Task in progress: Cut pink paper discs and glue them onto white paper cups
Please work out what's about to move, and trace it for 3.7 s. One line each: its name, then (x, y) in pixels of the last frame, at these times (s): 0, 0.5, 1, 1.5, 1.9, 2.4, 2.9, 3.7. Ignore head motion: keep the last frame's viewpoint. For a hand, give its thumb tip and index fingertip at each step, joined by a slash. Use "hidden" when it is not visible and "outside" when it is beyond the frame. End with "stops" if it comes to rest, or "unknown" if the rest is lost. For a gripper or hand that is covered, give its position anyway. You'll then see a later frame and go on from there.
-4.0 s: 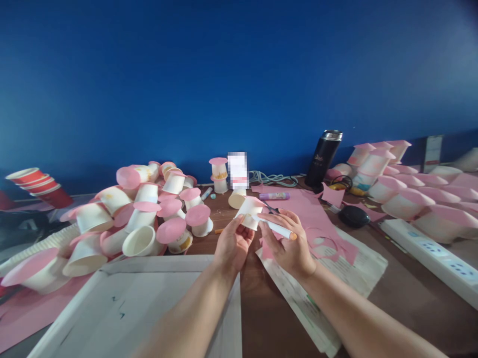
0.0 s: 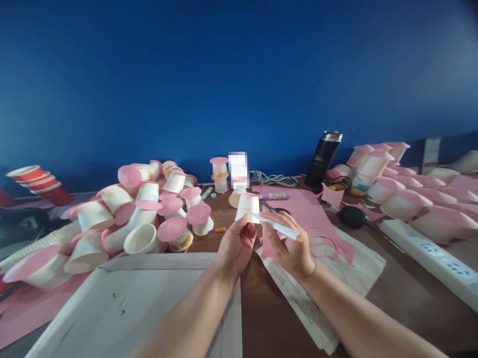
white marker pen with orange end: (283, 230) (282, 227) (280, 227) (279, 228) (280, 228) (279, 228) (279, 228) (287, 219)
right hand: (267, 225)/(261, 215) (268, 222)/(262, 213) (266, 222)/(261, 213) (265, 223)/(260, 215) (264, 224)/(260, 216) (264, 225)/(260, 218) (263, 226)/(259, 219) (273, 215)/(269, 207)

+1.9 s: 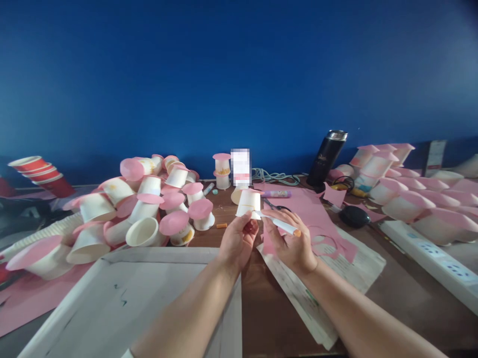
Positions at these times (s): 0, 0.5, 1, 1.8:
white marker pen with orange end: (282, 225) (282, 224) (281, 225) (290, 217)
right hand: (266, 221)/(263, 212) (266, 221)/(262, 214) (265, 223)/(261, 215) (276, 211)/(272, 204)

